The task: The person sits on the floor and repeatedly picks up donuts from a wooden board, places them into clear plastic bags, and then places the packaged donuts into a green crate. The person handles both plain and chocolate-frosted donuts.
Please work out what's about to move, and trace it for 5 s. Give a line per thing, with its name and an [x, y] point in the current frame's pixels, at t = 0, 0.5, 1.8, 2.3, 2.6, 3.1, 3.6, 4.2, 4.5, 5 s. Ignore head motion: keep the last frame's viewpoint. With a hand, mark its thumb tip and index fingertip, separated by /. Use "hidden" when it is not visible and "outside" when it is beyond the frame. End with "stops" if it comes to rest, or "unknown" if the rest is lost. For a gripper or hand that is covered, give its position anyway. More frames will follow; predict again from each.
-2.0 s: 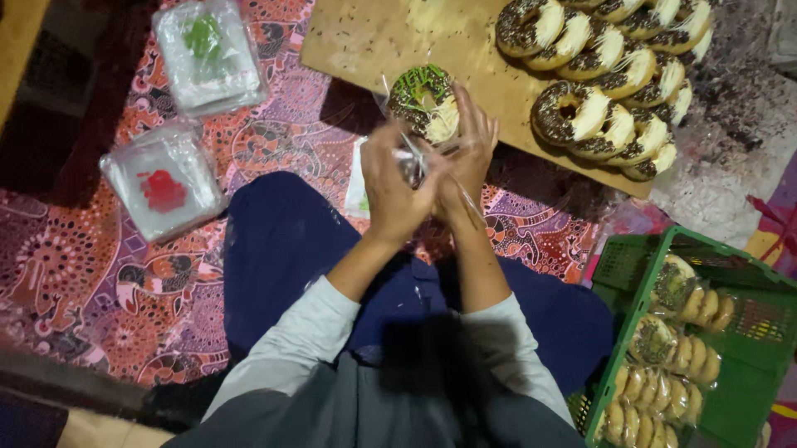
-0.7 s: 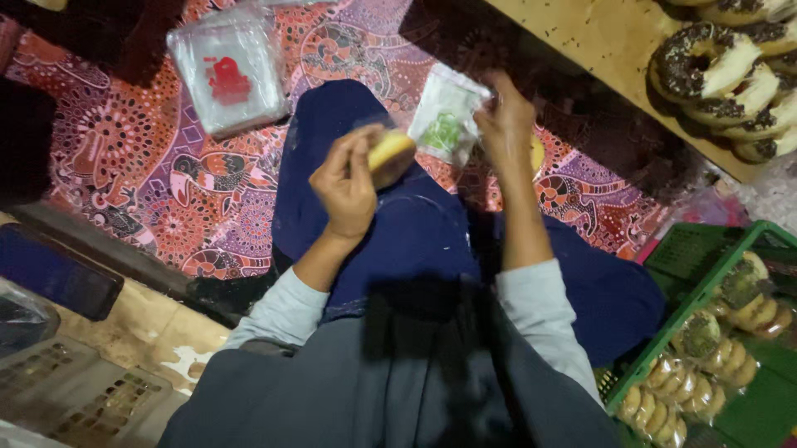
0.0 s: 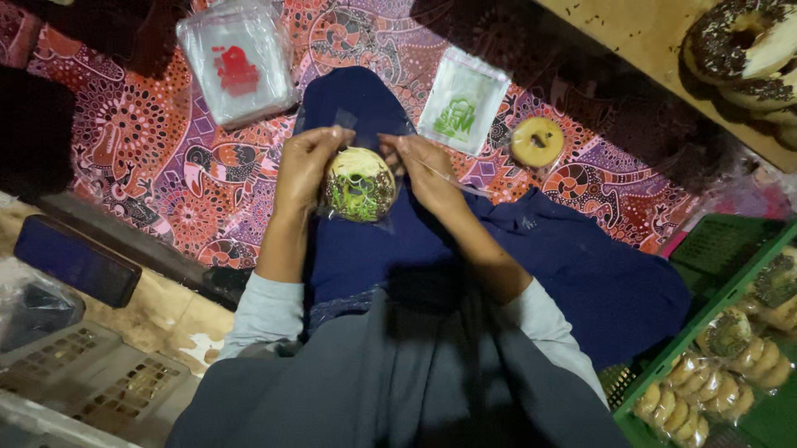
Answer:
chocolate-sprinkle and cream donut: [360, 184] [382, 125] [543, 126] stops
clear plastic bag with green logo: [360, 182] [380, 129] [540, 131] stops
chocolate-sprinkle and cream donut: [739, 40] [739, 40] [739, 40] [739, 40] [718, 64] [684, 102] [602, 75] [603, 31] [566, 63] [560, 54]
clear plastic bag with green logo: [462, 101] [462, 101] [492, 91] [593, 61] [606, 27] outside [565, 7] [570, 22] [545, 36] [546, 52]
left hand: [338, 129]/[349, 133] [350, 134]/[345, 148] [477, 53]/[480, 19] [594, 51]/[588, 5] outside outside outside [565, 49]/[586, 34] [484, 20]/[545, 4] [577, 105]/[568, 76]
right hand: [399, 139]/[380, 137] [422, 139]/[431, 150] [508, 85]/[520, 65] [555, 96]/[593, 51] unknown

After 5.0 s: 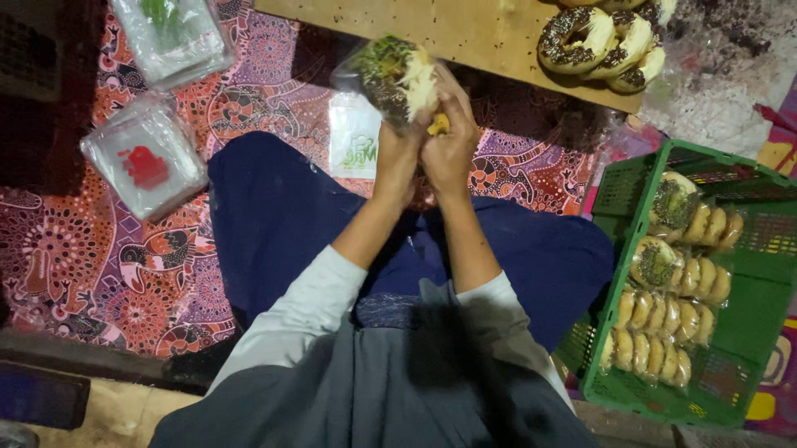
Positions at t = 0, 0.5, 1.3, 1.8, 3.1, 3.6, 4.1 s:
chocolate-sprinkle and cream donut: [396, 80] [378, 102] [234, 245] [197, 230] [333, 163] [433, 133] [435, 120]
clear plastic bag with green logo: [387, 80] [375, 100] [227, 242] [195, 231] [335, 166] [431, 138] [432, 128]
left hand: [423, 118]/[416, 94] [407, 175]/[401, 152] [225, 204]/[229, 195] [211, 218]/[214, 205] [314, 183]/[315, 182] [349, 131]/[354, 127] [319, 99]/[314, 69]
right hand: [425, 116]/[435, 77] [405, 134]/[411, 100] [229, 220]/[205, 202] [316, 204]/[308, 172] [362, 147]/[372, 135] [438, 131]/[469, 110] [358, 124]/[356, 114]

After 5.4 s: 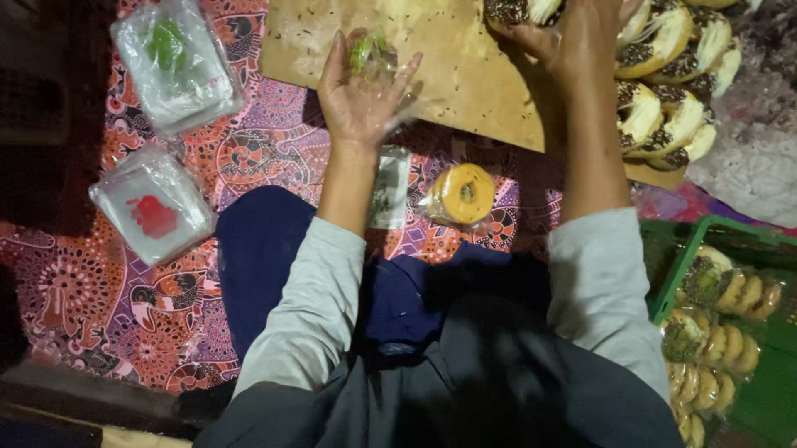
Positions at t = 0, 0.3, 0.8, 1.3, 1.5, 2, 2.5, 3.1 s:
chocolate-sprinkle and cream donut: [523, 9] [447, 117] [404, 144] [419, 166] [412, 157] [410, 183] [214, 372] [165, 385]
clear plastic bag with green logo: [377, 75] [356, 60] [359, 57] [396, 107] [410, 107] [406, 132] [276, 272] [267, 280]
left hand: [337, 43]/[356, 38] [317, 45]/[338, 25] [337, 66]/[355, 57] [371, 105]/[374, 96] [402, 130]/[419, 100] [453, 231]/[449, 220] [226, 294]/[239, 283] [221, 290]/[222, 275]
right hand: [516, 37]/outside [444, 158]/[483, 95] [417, 174]/[452, 121] [417, 187]/[459, 141] [421, 174]/[465, 124] [426, 170]/[461, 124] [263, 299]/[271, 279] [208, 308]/[166, 294]

